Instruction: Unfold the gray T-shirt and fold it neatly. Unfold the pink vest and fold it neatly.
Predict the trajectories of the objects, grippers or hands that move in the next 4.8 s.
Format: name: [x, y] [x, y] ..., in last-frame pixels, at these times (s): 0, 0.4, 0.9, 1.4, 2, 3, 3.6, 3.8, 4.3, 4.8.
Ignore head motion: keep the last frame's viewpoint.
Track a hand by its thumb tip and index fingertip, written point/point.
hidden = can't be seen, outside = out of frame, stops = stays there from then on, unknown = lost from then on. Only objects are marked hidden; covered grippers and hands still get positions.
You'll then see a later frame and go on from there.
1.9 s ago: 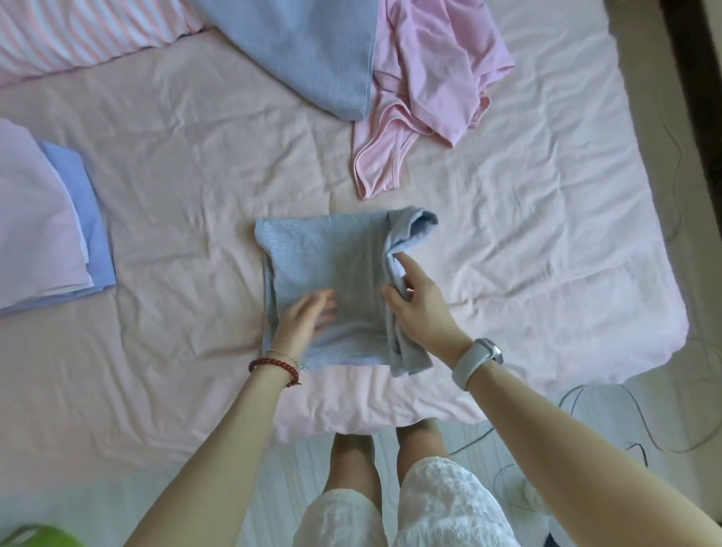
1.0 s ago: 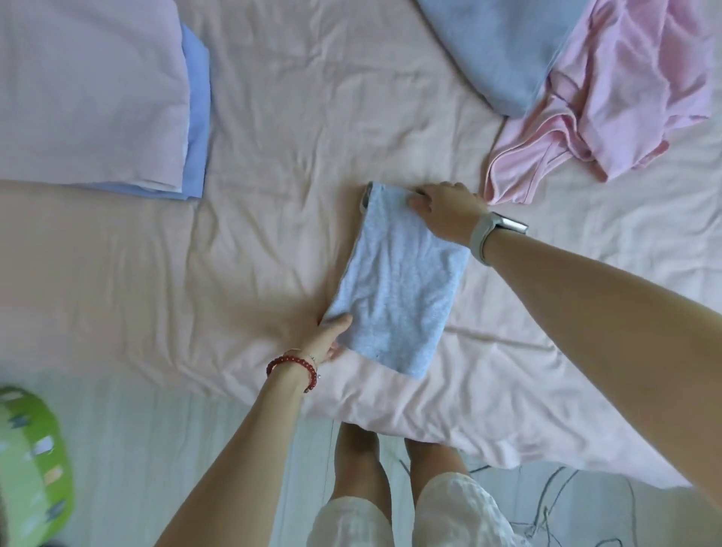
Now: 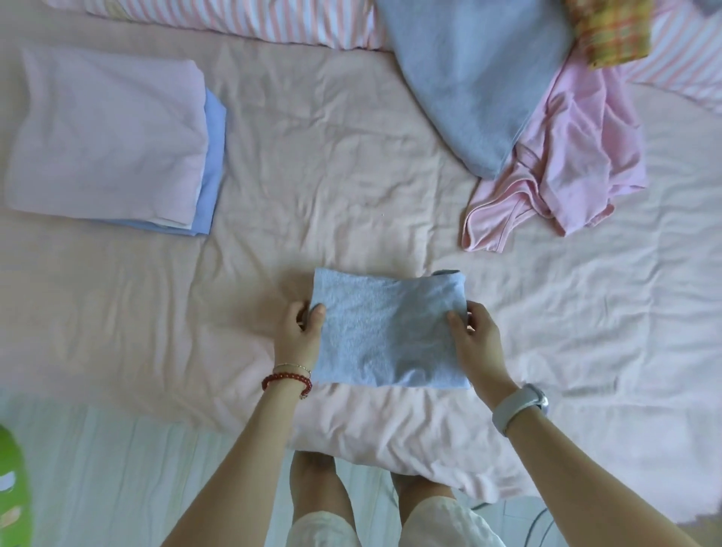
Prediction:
gray T-shirt: [389, 329] [163, 214] [106, 136] [89, 130] stops
pink vest: [570, 158] [570, 158] [570, 158] [570, 158] [570, 158] [547, 340] [619, 308] [705, 308] outside hidden
left hand: [320, 303]/[314, 320] [44, 163]/[53, 175] [47, 122]/[15, 80] [97, 167]/[99, 149] [470, 219]/[461, 200] [456, 411]/[429, 408] [659, 212]/[659, 232] unknown
right hand: [451, 312]/[449, 306] [229, 191]/[228, 186] [130, 136]/[140, 105] [163, 178]/[189, 151] [526, 288]/[544, 263] [574, 458]/[576, 456] outside outside unknown

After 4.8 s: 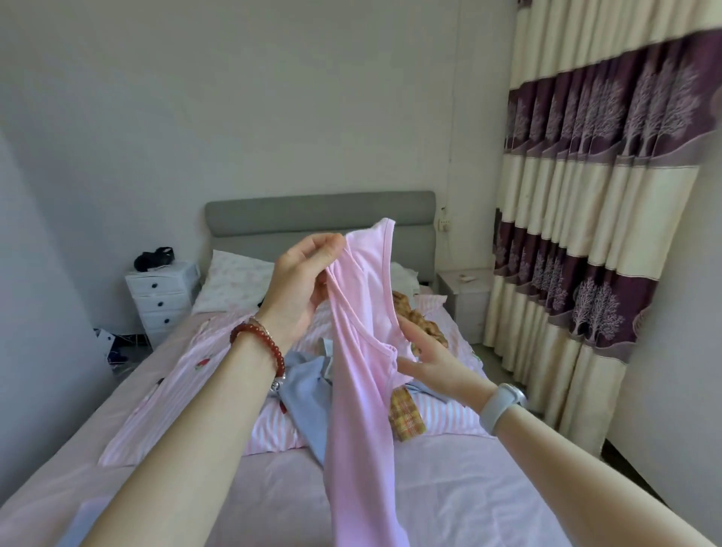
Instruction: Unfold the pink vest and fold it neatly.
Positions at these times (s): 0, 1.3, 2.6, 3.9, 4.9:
pink vest: [363, 389] [349, 416] [384, 436] outside outside
left hand: [347, 240]/[346, 247] [300, 271]/[305, 260] [289, 417]/[299, 421] [283, 365]/[287, 351] outside
right hand: [386, 357]/[383, 314] [385, 301]/[372, 287] [488, 299]/[484, 302] [659, 345]/[632, 322] outside

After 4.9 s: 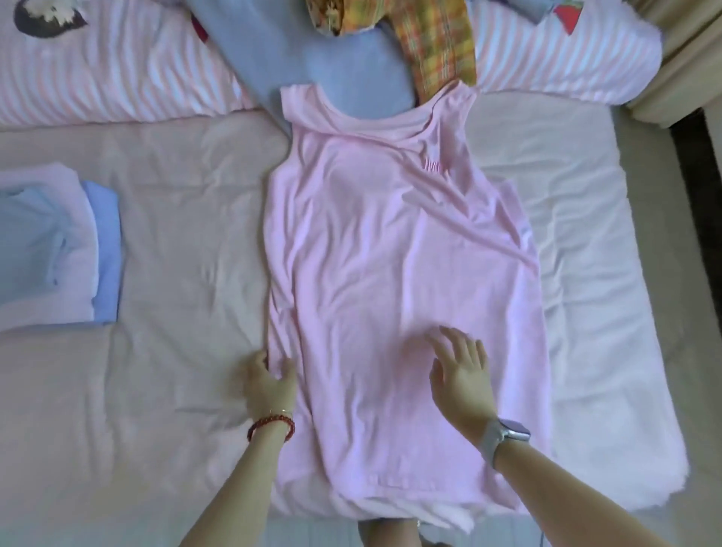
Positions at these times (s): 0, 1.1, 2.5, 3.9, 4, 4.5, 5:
pink vest: [400, 305] [387, 321] [396, 308] [392, 223] [392, 211] [394, 269] [398, 363]
left hand: [290, 353]/[275, 360] [285, 474]/[275, 436] [428, 460]/[429, 442] [305, 78]/[295, 78] [301, 59]/[290, 58] unknown
right hand: [443, 363]/[429, 334] [498, 465]/[489, 439] [502, 465]/[499, 456] [467, 85]/[468, 85] [478, 66]/[481, 66] [487, 135]/[489, 141] [505, 362]/[504, 360]

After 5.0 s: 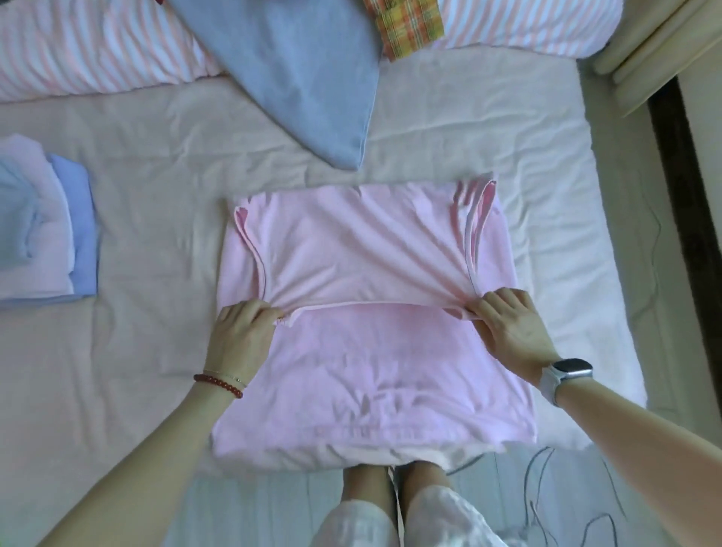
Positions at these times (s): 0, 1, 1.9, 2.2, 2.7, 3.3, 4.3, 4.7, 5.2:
pink vest: [372, 316] [373, 337] [356, 337] [358, 334] [376, 341] [379, 331] [307, 351] [296, 349] [286, 350]
left hand: [265, 312]/[278, 307] [274, 389]/[271, 383] [207, 250]/[210, 250] [261, 257]/[258, 235] [382, 312]/[372, 263] [438, 364]/[441, 308] [239, 328]/[255, 331] [253, 360]/[229, 337] [234, 389]/[223, 395]
right hand: [471, 306]/[472, 306] [443, 400]/[445, 399] [337, 282]/[342, 255] [376, 277]/[379, 255] [497, 231]/[503, 231] [499, 277]/[507, 279] [303, 342]/[299, 349] [320, 334]/[304, 298] [228, 250]/[247, 251]

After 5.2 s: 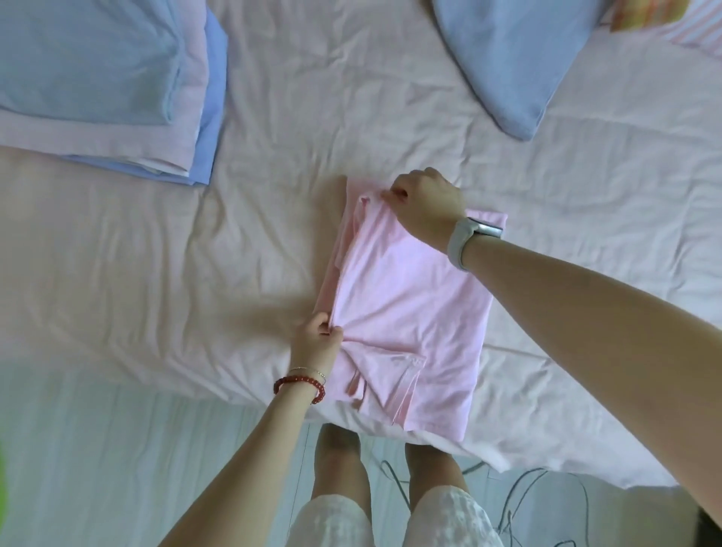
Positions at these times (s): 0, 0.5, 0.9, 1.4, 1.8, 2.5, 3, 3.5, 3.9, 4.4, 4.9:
pink vest: [406, 310] [404, 308] [399, 304] [401, 307] [400, 305] [399, 313] [399, 318] [396, 317] [421, 251] [421, 266] [409, 282]
left hand: [331, 331]/[330, 336] [322, 335]/[315, 340] [319, 350]/[306, 373] [316, 346]/[304, 335] [312, 352]/[307, 367] [320, 312]/[307, 288] [361, 205]/[361, 191] [365, 197]/[361, 177] [388, 110]/[382, 112] [339, 243]/[337, 253] [349, 291]/[343, 289]
right hand: [388, 184]/[397, 192] [402, 182]/[402, 197] [394, 177]/[388, 184] [359, 227]/[351, 200] [413, 235]/[420, 205] [470, 346]/[484, 331] [488, 217]/[482, 210] [485, 218]/[488, 209] [541, 145]/[536, 146] [499, 295]/[497, 299] [467, 336]/[457, 326]

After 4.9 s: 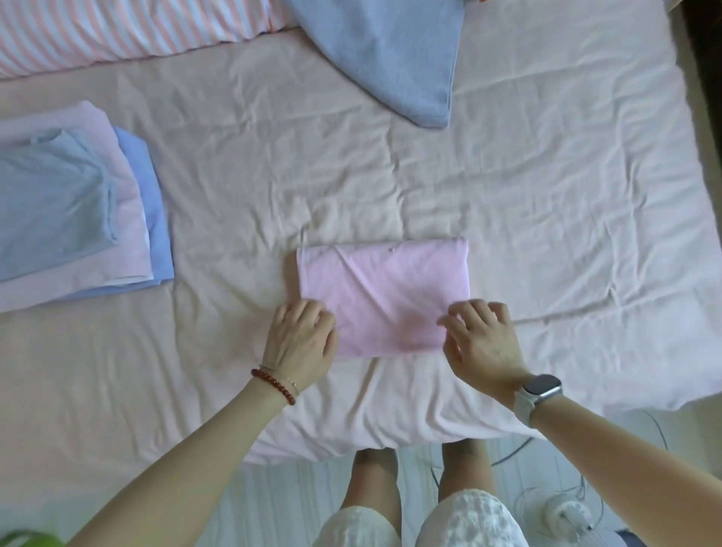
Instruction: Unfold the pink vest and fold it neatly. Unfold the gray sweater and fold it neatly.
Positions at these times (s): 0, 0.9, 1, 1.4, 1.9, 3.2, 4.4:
pink vest: [384, 298] [386, 295] [386, 297] [341, 312] outside outside outside
gray sweater: [389, 47] [389, 47] [389, 47] [389, 47] [389, 47] [389, 47] [338, 169]
left hand: [330, 329]/[325, 328] [315, 280]/[306, 287] [312, 283]/[300, 285] [246, 304]/[247, 329] outside [269, 186]/[268, 157] [375, 332]/[360, 323]
right hand: [453, 329]/[443, 322] [458, 287]/[457, 285] [456, 280]/[457, 279] [418, 284]/[419, 280] [16, 184]/[21, 177] [379, 196]/[390, 172] [395, 261]/[405, 265]

